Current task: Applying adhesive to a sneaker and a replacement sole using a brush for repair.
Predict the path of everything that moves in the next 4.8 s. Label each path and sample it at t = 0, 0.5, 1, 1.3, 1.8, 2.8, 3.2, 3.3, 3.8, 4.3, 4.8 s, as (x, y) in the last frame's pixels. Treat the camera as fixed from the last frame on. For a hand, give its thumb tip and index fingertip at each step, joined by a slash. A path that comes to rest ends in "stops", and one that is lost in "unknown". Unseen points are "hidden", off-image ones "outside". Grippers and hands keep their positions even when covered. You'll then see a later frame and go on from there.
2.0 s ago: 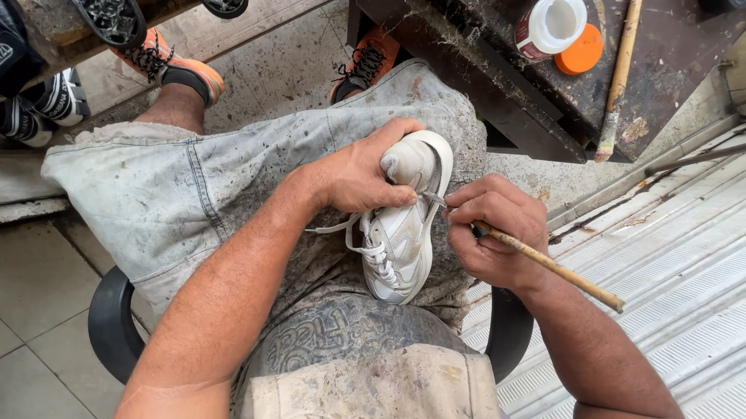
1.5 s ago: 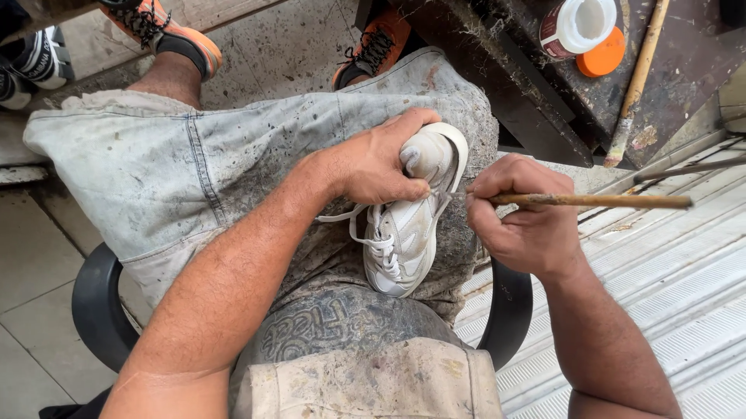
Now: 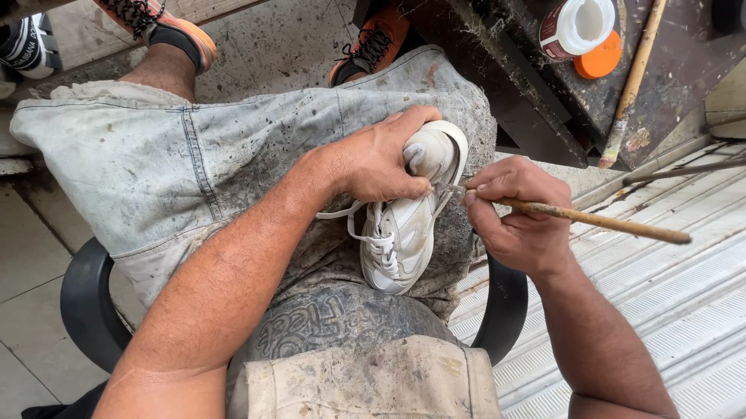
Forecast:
thin wooden-handled glue brush: (564, 213) (542, 211) (561, 188) (566, 207) (558, 235) (555, 205) (542, 222) (550, 211) (541, 246) (557, 220) (584, 207)
right hand: (467, 186)/(476, 195) (463, 195)/(465, 205) (464, 193)/(475, 205) (467, 181)/(475, 191) (487, 184)/(495, 194) (486, 163)/(486, 179) (476, 167)/(474, 183) (477, 166)/(478, 179) (483, 184)/(486, 199) (484, 172)/(488, 181) (477, 182)/(493, 190)

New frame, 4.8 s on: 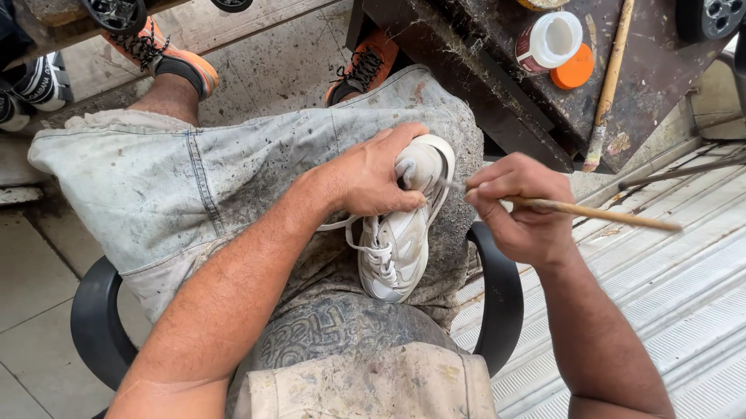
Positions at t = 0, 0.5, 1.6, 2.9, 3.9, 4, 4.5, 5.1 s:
white sneaker: (402, 222) (402, 229) (391, 273) (382, 284) (409, 265) (411, 265) (421, 278) (424, 274)
thin wooden-handled glue brush: (562, 207) (519, 189) (466, 198) (426, 252) (507, 225) (502, 226) (500, 221) (507, 234)
left hand: (423, 197)/(428, 131) (438, 202)/(425, 139) (362, 292)/(338, 238) (415, 310)/(373, 247) (422, 298)/(393, 241) (424, 297)/(396, 245) (438, 311)/(418, 269) (434, 306)/(413, 264)
right hand: (462, 188)/(477, 195) (452, 205)/(458, 206) (437, 233)/(403, 167) (407, 320)/(390, 250) (441, 262)/(441, 195) (439, 264)/(441, 199) (451, 266)/(445, 208) (446, 300)/(442, 216)

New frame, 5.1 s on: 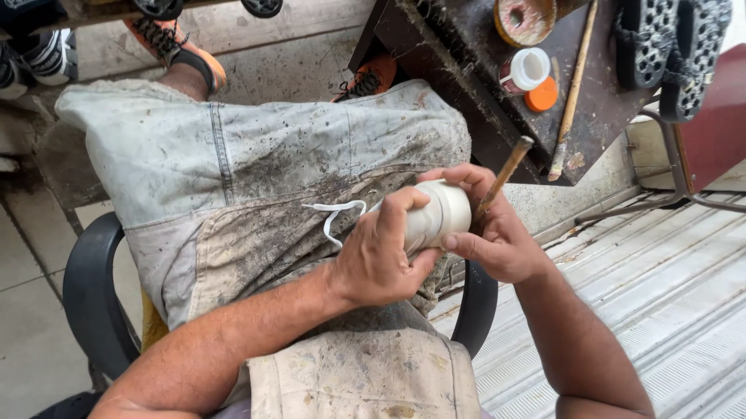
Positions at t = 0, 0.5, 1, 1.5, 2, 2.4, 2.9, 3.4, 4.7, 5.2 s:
white sneaker: (429, 216) (404, 210) (403, 205) (404, 209) (404, 218) (429, 241) (434, 259) (427, 264) (418, 220) (414, 218)
thin wooden-handled glue brush: (497, 185) (465, 167) (459, 165) (464, 174) (487, 186) (513, 212) (525, 228) (530, 244) (476, 148) (468, 139)
left hand: (435, 245)/(424, 200) (401, 210)/(418, 142) (391, 209)/(368, 133) (395, 210)/(380, 140) (386, 220)/(396, 162) (412, 262)/(426, 210) (429, 298)/(440, 248) (433, 316)/(446, 257) (406, 207)/(395, 163) (403, 226)/(384, 172)
right hand: (445, 240)/(444, 174) (421, 217)/(430, 144) (419, 216)/(434, 138) (421, 214)/(427, 149) (435, 219)/(428, 165) (476, 229)/(446, 192) (480, 250)/(463, 212) (474, 269)/(467, 236) (445, 169)/(440, 142) (442, 163)/(436, 139)

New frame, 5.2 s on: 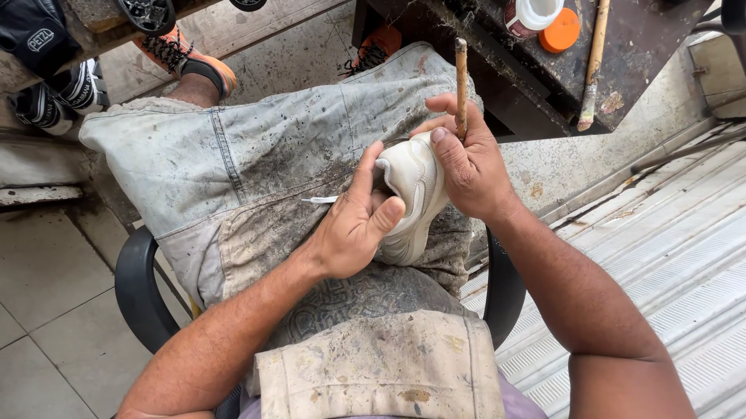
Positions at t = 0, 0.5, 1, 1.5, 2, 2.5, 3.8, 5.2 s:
white sneaker: (413, 194) (405, 196) (403, 207) (404, 204) (405, 195) (397, 165) (417, 162) (421, 181)
thin wooden-handled glue brush: (462, 99) (464, 108) (469, 148) (474, 148) (464, 103) (490, 96) (551, 125) (494, 118)
left hand: (397, 204)/(377, 149) (361, 227)/(372, 117) (314, 200)/(368, 152) (370, 257)/(394, 145) (391, 279)/(377, 160) (374, 192)/(361, 128) (406, 180)/(374, 130) (370, 286)/(336, 238)
right hand: (435, 131)/(427, 105) (440, 139)/(425, 111) (441, 171)/(432, 137) (446, 173)/(440, 133) (438, 137)/(434, 106) (448, 137)/(457, 104) (474, 178)/(494, 103) (450, 164)/(458, 140)

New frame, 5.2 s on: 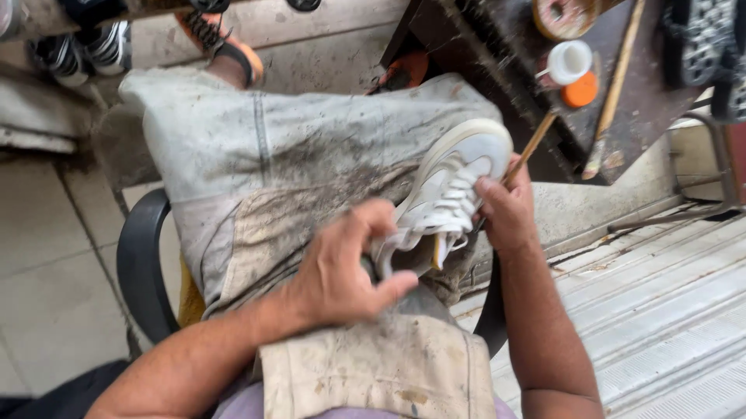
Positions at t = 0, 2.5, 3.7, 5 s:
white sneaker: (449, 196) (199, 366) hidden hidden
thin wooden-handled glue brush: (527, 151) hidden hidden (520, 128)
left hand: (408, 279)/(387, 228) (198, 349)/(205, 357) outside unknown
right hand: (481, 185)/(488, 165) (407, 169)/(336, 146) unknown

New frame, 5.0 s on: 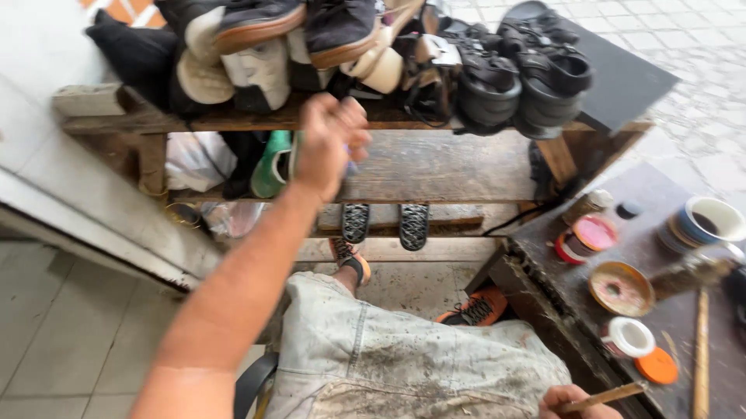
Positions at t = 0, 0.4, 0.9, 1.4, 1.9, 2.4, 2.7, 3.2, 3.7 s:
thin wooden-handled glue brush: (597, 399) (606, 405) (599, 409) (695, 349) (705, 326) (643, 306) (645, 308) (652, 305) (712, 322)
orange jar lid: (657, 367) (657, 367) (657, 367) (657, 367) (672, 351) (637, 331) (639, 334) (642, 332) (686, 341)
left hand: (352, 107)/(339, 101) (308, 27)/(344, 58) (417, 100)/(434, 118) (397, 154)/(408, 161) (349, 183)/(359, 186) unknown
right hand: (538, 407)/(544, 408) (556, 407)/(556, 412) (571, 411)/(570, 408) (670, 385)/(685, 378) (663, 356)/(686, 347) (627, 337)/(645, 329) (623, 337)/(645, 331) (625, 331)/(649, 333) (665, 337)/(687, 340)

